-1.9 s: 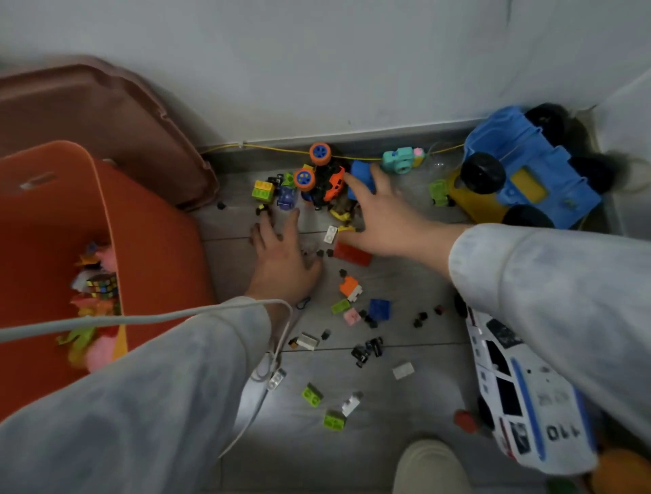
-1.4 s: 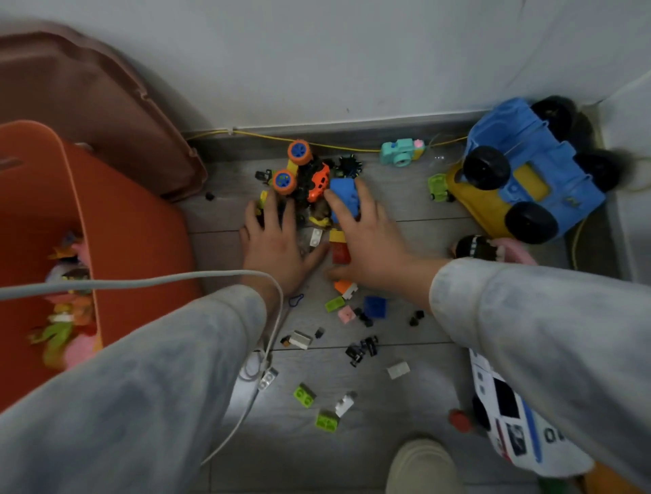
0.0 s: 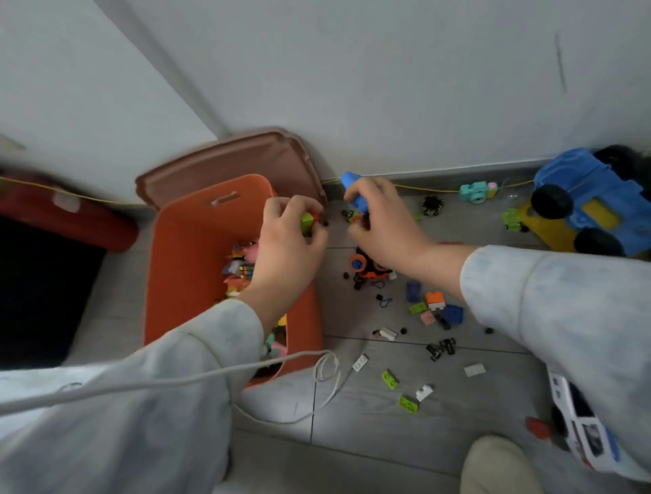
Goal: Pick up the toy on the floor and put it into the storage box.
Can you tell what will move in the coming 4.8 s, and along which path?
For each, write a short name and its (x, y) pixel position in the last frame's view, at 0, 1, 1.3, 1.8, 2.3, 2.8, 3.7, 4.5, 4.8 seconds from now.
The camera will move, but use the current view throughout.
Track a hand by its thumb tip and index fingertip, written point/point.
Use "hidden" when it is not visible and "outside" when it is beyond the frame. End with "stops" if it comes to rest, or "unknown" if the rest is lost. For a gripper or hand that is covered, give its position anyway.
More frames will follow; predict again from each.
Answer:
small orange monster truck: (368, 268) (368, 268) (368, 268) (380, 253) (372, 263) (361, 225) (202, 214) (216, 242) (221, 250)
large blue block: (355, 190) (278, 226) (278, 226) (278, 226) (278, 226) (278, 226) (278, 226) (278, 226) hidden
small brown and yellow figure: hidden hidden hidden (408, 244) (405, 248) (401, 249) (196, 243) hidden hidden
left hand: (312, 226)/(317, 210) (264, 250)/(261, 217) (337, 233)/(335, 199) (395, 280)/(389, 243) (371, 271)/(377, 250) (366, 246)/(363, 222) (177, 252)/(167, 208) (210, 269)/(199, 227) (268, 240)/(261, 198)
right hand: (362, 224)/(349, 201) (317, 237)/(316, 201) (368, 257)/(379, 210) (418, 329)/(400, 252) (413, 293)/(403, 273) (410, 260)/(399, 257) (237, 253)/(218, 246) (253, 246)/(225, 195) (291, 234)/(293, 181)

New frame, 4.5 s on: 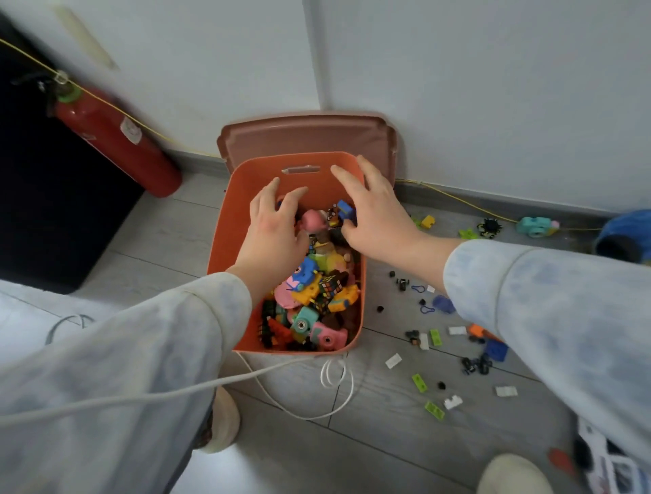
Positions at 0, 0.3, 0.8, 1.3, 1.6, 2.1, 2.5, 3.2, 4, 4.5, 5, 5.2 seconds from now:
handful of green and blue bricks: (442, 305) (442, 305) (442, 305) (442, 305) (441, 319) (453, 330) (452, 326) (443, 251) (307, 170) (328, 209) hidden hidden
handful of orange and white bricks: (477, 331) (477, 331) (477, 331) (477, 331) (473, 333) (468, 334) (464, 336) (467, 237) (341, 195) (331, 263) stops
left hand: (299, 231)/(301, 187) (369, 217)/(372, 176) (459, 295)/(466, 255) (455, 399)/(462, 336) (458, 328)/(448, 289) (462, 333)/(448, 311) (460, 333)/(463, 316) (457, 259)/(457, 242) (308, 170)/(306, 153) (320, 210)/(330, 179) (453, 360)/(450, 301) (448, 414)/(441, 337)
right hand: (348, 219)/(338, 163) (385, 218)/(400, 168) (470, 314)/(479, 261) (487, 425)/(462, 338) (483, 394)/(464, 328) (476, 359)/(468, 319) (472, 337)/(462, 320) (492, 247)/(483, 226) (327, 189)/(321, 159) (351, 231)/(343, 195) (478, 344)/(493, 300) (478, 379)/(507, 339)

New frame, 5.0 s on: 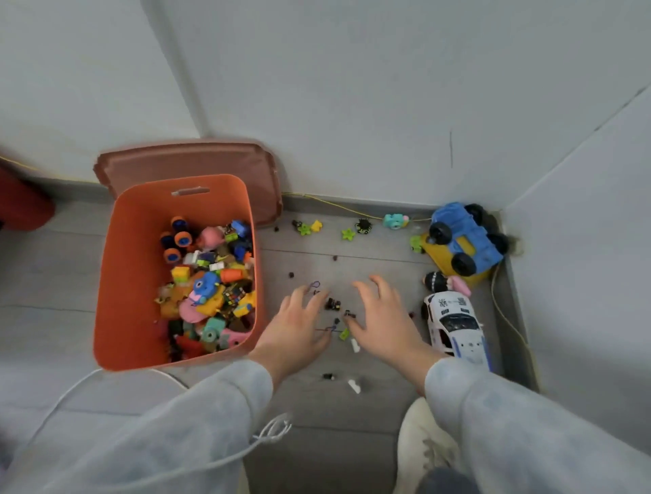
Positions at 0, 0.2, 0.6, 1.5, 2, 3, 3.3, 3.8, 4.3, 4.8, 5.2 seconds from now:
handful of green and black small parts: (344, 333) (344, 333) (344, 333) (344, 333) (348, 304) (347, 297) (338, 290) (300, 223) (168, 234) hidden hidden
handful of white and black small parts: (368, 345) (368, 345) (368, 345) (361, 322) (370, 317) (354, 303) (363, 306) (323, 241) (204, 253) hidden hidden
left hand: (331, 332)/(325, 288) (339, 377)/(328, 318) (347, 371)/(331, 318) (352, 308)/(337, 277) (353, 307)/(343, 295) (349, 297)/(337, 299) (346, 288)/(331, 288) (309, 222)/(291, 226) (178, 230)/(175, 235) (156, 254)/(161, 236) (179, 225)/(203, 210)
right hand: (347, 316)/(355, 281) (359, 345)/(376, 310) (345, 352)/(367, 313) (365, 289)/(381, 268) (359, 320)/(376, 286) (352, 304)/(360, 300) (361, 308)/(361, 299) (312, 245)/(311, 228) (185, 260)/(188, 245) (168, 262)/(177, 278) (208, 222)/(202, 238)

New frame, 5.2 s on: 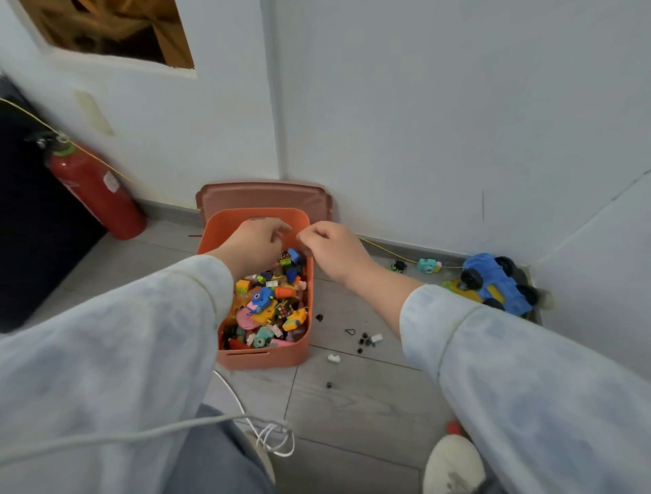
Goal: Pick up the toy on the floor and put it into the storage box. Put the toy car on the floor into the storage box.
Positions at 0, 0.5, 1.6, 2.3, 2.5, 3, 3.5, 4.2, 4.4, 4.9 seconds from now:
white toy police car: (492, 382) (492, 382) (490, 388) (428, 236) (359, 219) (272, 257) (288, 280) (294, 255) stops
left hand: (274, 235)/(289, 227) (388, 251)/(397, 242) (435, 322)/(430, 288) (381, 236)/(374, 189) (331, 203)/(313, 185) (261, 229)/(254, 242) (293, 266)/(275, 267) (326, 235)/(321, 205) (369, 243)/(369, 213) (410, 288)/(418, 263)
right hand: (303, 232)/(295, 243) (450, 252)/(444, 251) (476, 381)/(495, 338) (414, 237)/(443, 178) (341, 218)/(368, 159) (258, 242)/(266, 223) (296, 269)/(288, 257) (360, 255)/(357, 223) (402, 263)/(402, 232) (483, 313)/(493, 289)

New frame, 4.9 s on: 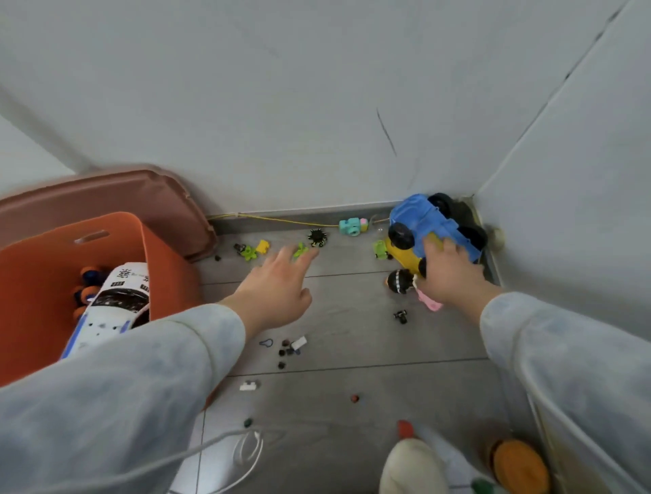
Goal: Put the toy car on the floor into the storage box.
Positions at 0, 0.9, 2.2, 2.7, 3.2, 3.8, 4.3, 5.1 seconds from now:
white toy police car: (112, 309) (112, 309) (112, 309) (78, 358) (98, 356) (140, 351) (144, 348) (130, 308)
blue and yellow toy dump truck: (432, 234) (318, 194) outside outside outside (29, 324) (75, 329) (89, 327)
left hand: (306, 287)/(313, 245) (219, 282)/(220, 242) outside outside outside outside (70, 379)/(60, 365) (76, 382)/(78, 346)
right hand: (417, 283)/(426, 245) (315, 216)/(330, 209) outside/(25, 339) (8, 393)/(29, 323) (66, 420)/(26, 365) (85, 383)/(106, 336) (100, 370)/(73, 310) (83, 358)/(46, 303)

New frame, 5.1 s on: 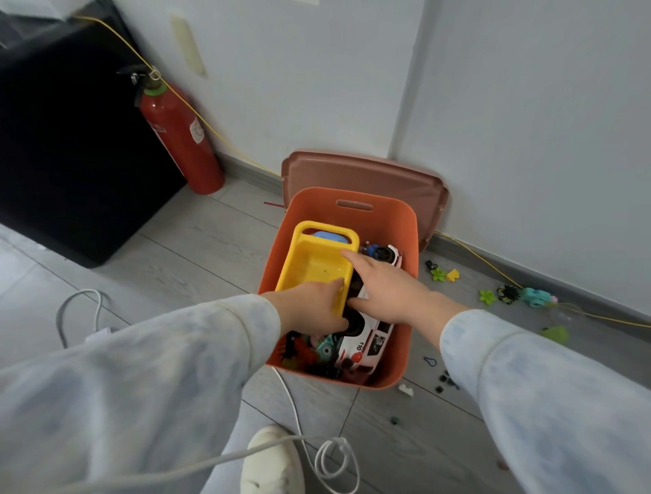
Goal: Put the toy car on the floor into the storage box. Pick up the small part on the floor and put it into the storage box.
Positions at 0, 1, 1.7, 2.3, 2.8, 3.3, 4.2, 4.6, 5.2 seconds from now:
blue and yellow toy dump truck: (317, 270) (298, 265) stops
teal toy camera: (538, 297) (538, 297) (538, 297) (535, 293) (522, 309) (516, 335) (516, 335) (519, 347) (507, 352)
small lime green toy car: (554, 333) (554, 333) (554, 333) (554, 333) (554, 333) (554, 333) (554, 333) (567, 360) (580, 370)
black and green spider toy: (508, 293) (508, 293) (508, 293) (508, 293) (508, 293) (508, 293) (515, 309) (514, 322) (488, 327)
small yellow block: (453, 275) (453, 275) (453, 275) (487, 304) (489, 312) (489, 312) hidden hidden hidden
green flower piece: (438, 274) (438, 274) (438, 274) (476, 298) (469, 295) (469, 295) hidden hidden hidden
green flower piece: (486, 296) (486, 296) (486, 296) (486, 296) (486, 296) (486, 296) (491, 313) hidden hidden
left hand: (348, 317)/(339, 287) (480, 279)/(480, 250) (476, 298)/(461, 266) (490, 306)/(482, 281) (468, 289)/(440, 265) (467, 285)/(440, 262) (515, 360)/(512, 313) (517, 359)/(514, 332) (515, 370)/(494, 341)
right hand: (348, 300)/(343, 246) (517, 279)/(522, 221) (542, 345)/(562, 311) (526, 315)/(547, 294) (513, 315)/(527, 303) (541, 334)/(544, 318) (535, 386)/(554, 344) (513, 374)/(525, 342) (516, 374)/(531, 353)

